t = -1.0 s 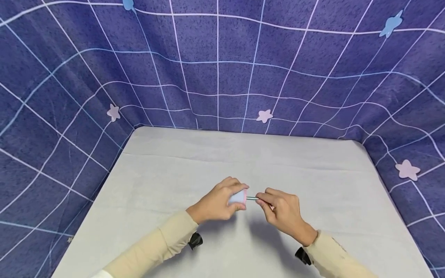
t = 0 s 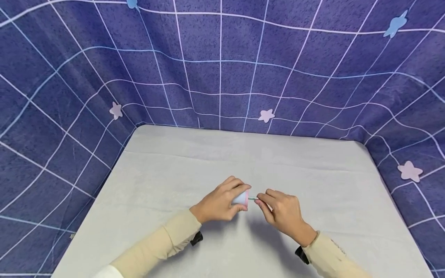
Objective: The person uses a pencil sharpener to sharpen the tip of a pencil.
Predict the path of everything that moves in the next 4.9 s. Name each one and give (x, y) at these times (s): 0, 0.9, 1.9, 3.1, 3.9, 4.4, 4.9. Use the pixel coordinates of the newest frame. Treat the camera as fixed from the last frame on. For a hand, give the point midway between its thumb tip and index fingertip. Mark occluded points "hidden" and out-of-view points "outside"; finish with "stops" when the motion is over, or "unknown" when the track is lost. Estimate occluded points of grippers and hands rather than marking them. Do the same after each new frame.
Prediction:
light blue and pink pencil sharpener: (241, 198) (239, 194) (244, 206) (244, 215) (236, 196) (240, 203) (241, 210)
green striped pencil: (261, 199) (261, 196) (262, 206) (262, 215) (259, 198) (262, 203) (260, 210)
left hand: (244, 198) (243, 195) (245, 204) (247, 212) (239, 197) (244, 202) (242, 206)
right hand: (250, 200) (254, 196) (251, 209) (252, 217) (254, 198) (252, 204) (250, 214)

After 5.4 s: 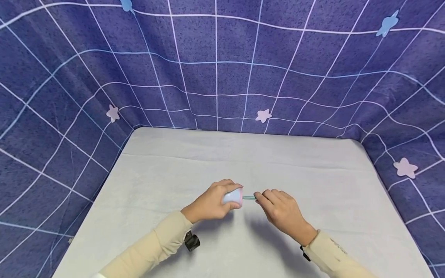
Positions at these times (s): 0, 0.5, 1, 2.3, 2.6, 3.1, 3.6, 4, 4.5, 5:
light blue and pink pencil sharpener: (234, 197) (240, 209) (242, 214) (242, 204) (235, 191) (236, 195) (242, 206) (234, 197) (237, 204) (242, 212)
green striped pencil: (257, 198) (261, 209) (261, 215) (261, 203) (257, 191) (258, 196) (261, 205) (256, 198) (258, 206) (260, 210)
left hand: (238, 197) (243, 209) (243, 211) (244, 202) (239, 191) (241, 197) (243, 204) (239, 198) (243, 207) (244, 210)
right hand: (252, 197) (252, 213) (250, 218) (250, 207) (254, 190) (251, 195) (251, 209) (249, 197) (250, 206) (250, 216)

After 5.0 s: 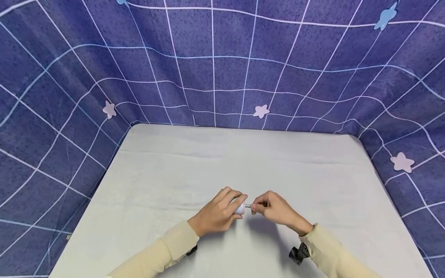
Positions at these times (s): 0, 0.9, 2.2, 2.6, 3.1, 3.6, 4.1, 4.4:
light blue and pink pencil sharpener: (239, 208) (233, 188) (231, 190) (233, 197) (239, 212) (234, 194) (233, 199) (240, 207)
green striped pencil: (257, 206) (255, 189) (253, 191) (255, 198) (256, 211) (257, 195) (256, 202) (258, 206)
left hand: (241, 206) (238, 188) (236, 190) (238, 197) (241, 208) (239, 194) (240, 200) (242, 205)
right hand: (247, 211) (250, 188) (249, 190) (247, 197) (248, 213) (249, 194) (248, 201) (249, 209)

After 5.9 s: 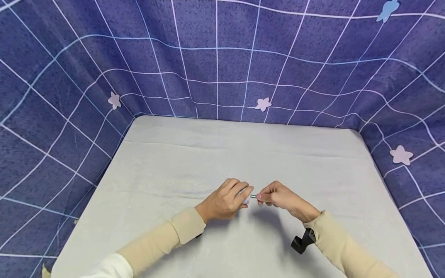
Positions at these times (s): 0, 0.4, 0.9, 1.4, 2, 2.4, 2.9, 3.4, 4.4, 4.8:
light blue and pink pencil sharpener: (245, 198) (239, 183) (233, 177) (240, 191) (236, 190) (232, 188) (237, 202) (237, 200) (241, 194) (238, 189)
green striped pencil: (261, 198) (257, 181) (255, 179) (261, 191) (255, 189) (254, 191) (255, 201) (255, 200) (259, 192) (257, 188)
left hand: (247, 194) (241, 181) (238, 179) (246, 191) (239, 188) (238, 191) (241, 201) (238, 199) (243, 192) (240, 188)
right hand: (254, 201) (250, 186) (252, 177) (251, 193) (247, 193) (248, 190) (244, 205) (245, 205) (250, 196) (251, 194)

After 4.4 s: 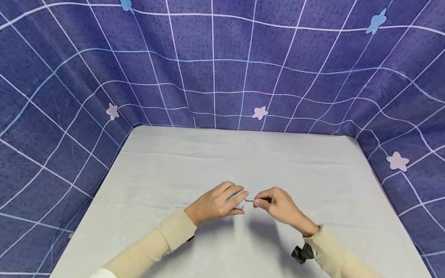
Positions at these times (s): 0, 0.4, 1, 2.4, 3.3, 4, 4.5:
light blue and pink pencil sharpener: (239, 203) (236, 197) (230, 189) (231, 190) (234, 190) (240, 200) (236, 193)
green striped pencil: (257, 201) (255, 197) (252, 190) (253, 192) (254, 189) (257, 199) (254, 192)
left hand: (241, 201) (238, 197) (234, 190) (237, 190) (237, 189) (242, 197) (238, 191)
right hand: (248, 204) (249, 203) (248, 188) (248, 190) (248, 190) (247, 201) (247, 194)

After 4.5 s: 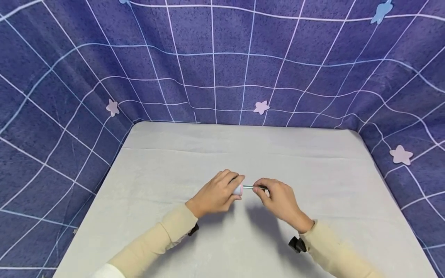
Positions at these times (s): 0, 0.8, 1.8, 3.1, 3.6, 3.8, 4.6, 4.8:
light blue and pink pencil sharpener: (237, 188) (240, 195) (234, 182) (232, 186) (239, 197) (240, 199) (233, 180) (235, 183)
green striped pencil: (255, 188) (257, 194) (254, 182) (255, 189) (256, 196) (256, 198) (254, 180) (255, 181)
right hand: (248, 190) (248, 196) (248, 183) (249, 187) (247, 200) (247, 202) (249, 178) (246, 181)

